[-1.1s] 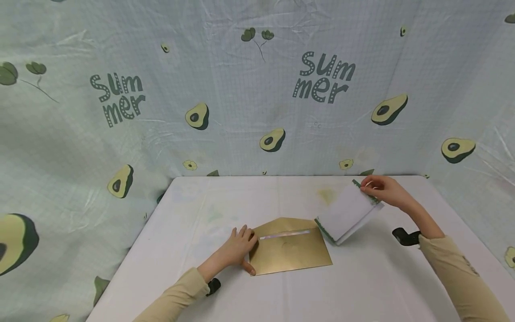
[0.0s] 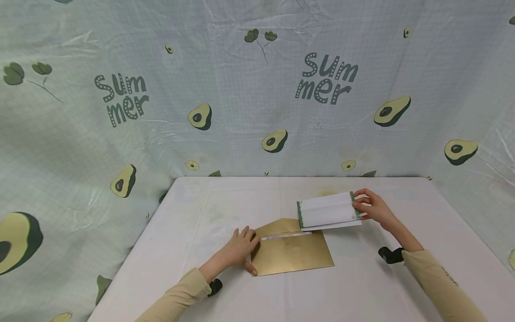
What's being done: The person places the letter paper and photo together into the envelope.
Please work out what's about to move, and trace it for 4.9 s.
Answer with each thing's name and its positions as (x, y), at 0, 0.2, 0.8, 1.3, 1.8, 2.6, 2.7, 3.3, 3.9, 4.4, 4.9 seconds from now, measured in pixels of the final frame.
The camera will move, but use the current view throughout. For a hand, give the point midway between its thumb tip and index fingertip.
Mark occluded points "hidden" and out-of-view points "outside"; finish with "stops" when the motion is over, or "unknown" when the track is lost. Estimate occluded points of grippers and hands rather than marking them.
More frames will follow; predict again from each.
folded white letter paper with green borders: (329, 211) (328, 211) (330, 210) (328, 213) (320, 214) (310, 218) (309, 218) (302, 220) (295, 223) (291, 225) (288, 225)
right hand: (349, 200) (348, 199) (350, 197) (347, 198) (338, 199) (324, 200) (323, 200) (317, 203) (309, 207) (305, 209) (300, 211)

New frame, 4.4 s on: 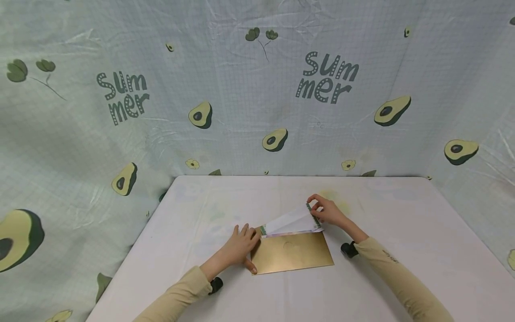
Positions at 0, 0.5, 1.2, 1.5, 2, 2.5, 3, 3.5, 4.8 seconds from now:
right hand: (305, 208) (300, 210) (301, 216) (301, 218) (303, 223) (303, 227) (300, 227) (299, 226) (308, 226)

